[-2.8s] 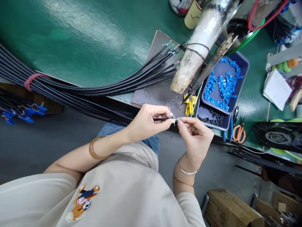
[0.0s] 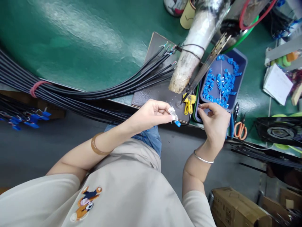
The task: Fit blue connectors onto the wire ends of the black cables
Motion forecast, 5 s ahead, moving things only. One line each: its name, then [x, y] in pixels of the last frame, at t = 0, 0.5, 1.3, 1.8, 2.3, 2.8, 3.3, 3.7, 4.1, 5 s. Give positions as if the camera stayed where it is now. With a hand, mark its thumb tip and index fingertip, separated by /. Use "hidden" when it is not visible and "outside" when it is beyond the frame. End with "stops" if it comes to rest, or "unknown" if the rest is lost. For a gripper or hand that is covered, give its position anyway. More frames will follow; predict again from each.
black cable with blue connector: [173, 118] [173, 117] [174, 117] [172, 117] [174, 118] [172, 119] [172, 125] [172, 120] [172, 116] [174, 108]
thin solder wire: [220, 88] [212, 89] [188, 106] [190, 105] [191, 116] [186, 109] [184, 106] [188, 104] [189, 104] [189, 100]
left hand: [177, 121]/[172, 121] [177, 120]/[171, 120] [177, 119]/[174, 120] [174, 120]/[172, 119] [179, 119]/[174, 122] [175, 122]/[170, 120] [178, 129]/[171, 125] [175, 123]/[170, 120] [177, 119]/[169, 115] [176, 110]/[171, 108]
right hand: [199, 108]/[198, 108] [215, 110]/[216, 112] [180, 117]/[180, 116] [178, 118]/[179, 117] [188, 120]/[190, 116] [180, 120]/[181, 115] [182, 120]/[178, 129] [181, 116]/[177, 125] [184, 115]/[183, 118] [180, 114]/[181, 114]

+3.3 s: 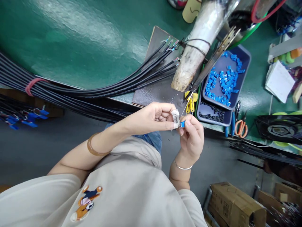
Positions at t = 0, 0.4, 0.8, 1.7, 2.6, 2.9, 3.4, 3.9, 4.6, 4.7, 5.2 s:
black cable with blue connector: [175, 125] [174, 119] [174, 115] [176, 107] [177, 106] [177, 105] [177, 106] [177, 104] [178, 104] [178, 104] [176, 106]
thin solder wire: [186, 105] [191, 103] [192, 103] [192, 99] [192, 98] [192, 97] [192, 97] hidden hidden hidden hidden
left hand: [181, 128]/[173, 125] [178, 123]/[172, 119] [179, 118]/[171, 114] [178, 109]/[174, 107] [178, 107]/[174, 107] [180, 105]/[175, 105] [179, 107]/[174, 107] [178, 106]/[177, 108] [178, 107]/[178, 108] [178, 107]/[179, 107] [174, 110]/[174, 110]
right hand: [184, 119]/[180, 128] [184, 115]/[180, 124] [186, 114]/[185, 117] [182, 113]/[183, 113] [183, 110]/[185, 112] [184, 109]/[186, 111] [183, 110]/[185, 113] [184, 108]/[186, 110] [183, 109]/[185, 110] [184, 108]/[186, 108] [182, 110]/[184, 113]

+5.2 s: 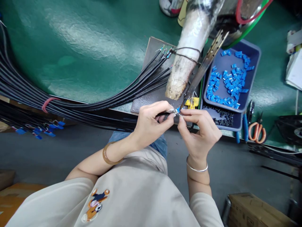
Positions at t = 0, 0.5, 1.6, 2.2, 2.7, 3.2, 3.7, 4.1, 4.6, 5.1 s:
black cable with blue connector: [173, 113] [174, 111] [169, 123] [168, 122] [171, 122] [171, 117] [174, 112] stops
left hand: [172, 117]/[171, 118] [174, 114]/[175, 115] [174, 126]/[167, 123] [172, 125]/[167, 124] [173, 124]/[169, 124] [173, 117]/[169, 118] [176, 112]/[170, 114] [176, 110]/[172, 113] [175, 113]/[171, 115] [175, 113]/[172, 114]
right hand: [180, 118]/[182, 120] [183, 117]/[184, 121] [191, 124]/[191, 122] [185, 123]/[188, 125] [181, 121]/[179, 122] [204, 127]/[215, 118] [181, 118]/[184, 118] [181, 117]/[183, 117] [181, 118]/[184, 119] [179, 117]/[181, 120]

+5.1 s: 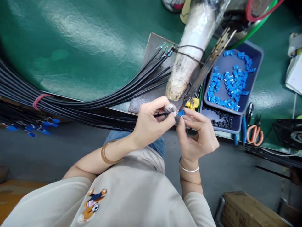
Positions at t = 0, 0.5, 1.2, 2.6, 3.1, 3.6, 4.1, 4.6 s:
right hand: [179, 119]/[181, 122] [205, 126]/[213, 122] [181, 118]/[182, 121] [181, 118]/[182, 120] [180, 117]/[183, 119] [180, 121]/[181, 123] stops

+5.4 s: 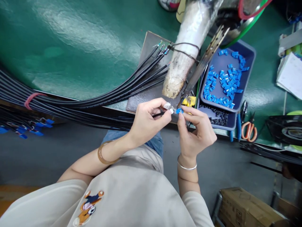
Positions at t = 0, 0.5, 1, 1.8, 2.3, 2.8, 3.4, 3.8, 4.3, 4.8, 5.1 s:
black cable with blue connector: [170, 111] [169, 141] [156, 142] [134, 120] [169, 120] [170, 114] [171, 110] [169, 112] [168, 118] [166, 120] [166, 124]
yellow clip: [189, 102] [189, 102] [185, 103] [181, 113] [187, 108] stops
thin solder wire: hidden [204, 112] [214, 85] hidden hidden hidden hidden hidden hidden hidden hidden
left hand: [171, 112]/[168, 115] [172, 143]/[170, 146] [157, 145]/[153, 150] [135, 125]/[134, 124] [173, 123]/[169, 121] [170, 115]/[168, 114] [173, 110]/[168, 112] [170, 113]/[166, 111] [171, 121]/[165, 116] [170, 123]/[164, 119] [172, 128]/[165, 121]
right hand: [180, 116]/[181, 117] [215, 135]/[211, 135] [183, 110]/[189, 118] [178, 122]/[186, 131] [203, 125]/[205, 122] [179, 120]/[180, 123] [180, 118]/[181, 121] [178, 118]/[181, 123] [177, 123]/[178, 126] [176, 124]/[179, 128] [175, 127]/[177, 130]

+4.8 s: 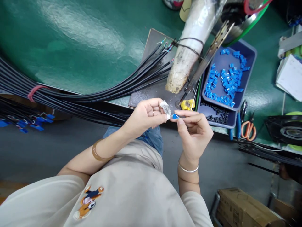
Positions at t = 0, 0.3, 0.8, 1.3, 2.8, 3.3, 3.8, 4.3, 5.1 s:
black cable with blue connector: [168, 116] [169, 119] [167, 117] [169, 118] [166, 127] [165, 136] stops
black cutters: [244, 110] [244, 110] [244, 110] [244, 110] [264, 117] [179, 140] stops
left hand: [172, 118]/[166, 115] [174, 123]/[167, 116] [171, 122]/[165, 116] [176, 124]/[168, 118] [168, 130]/[164, 126] [166, 141]/[163, 136] [165, 142]/[163, 137] [164, 142]/[163, 138] [163, 140]/[162, 138]
right hand: [178, 119]/[180, 124] [177, 122]/[179, 125] [174, 121]/[175, 123] [179, 119]/[182, 122] [253, 117]/[234, 110] [177, 142]/[182, 147] [173, 143]/[182, 149] [173, 143]/[184, 150] [172, 142]/[175, 145]

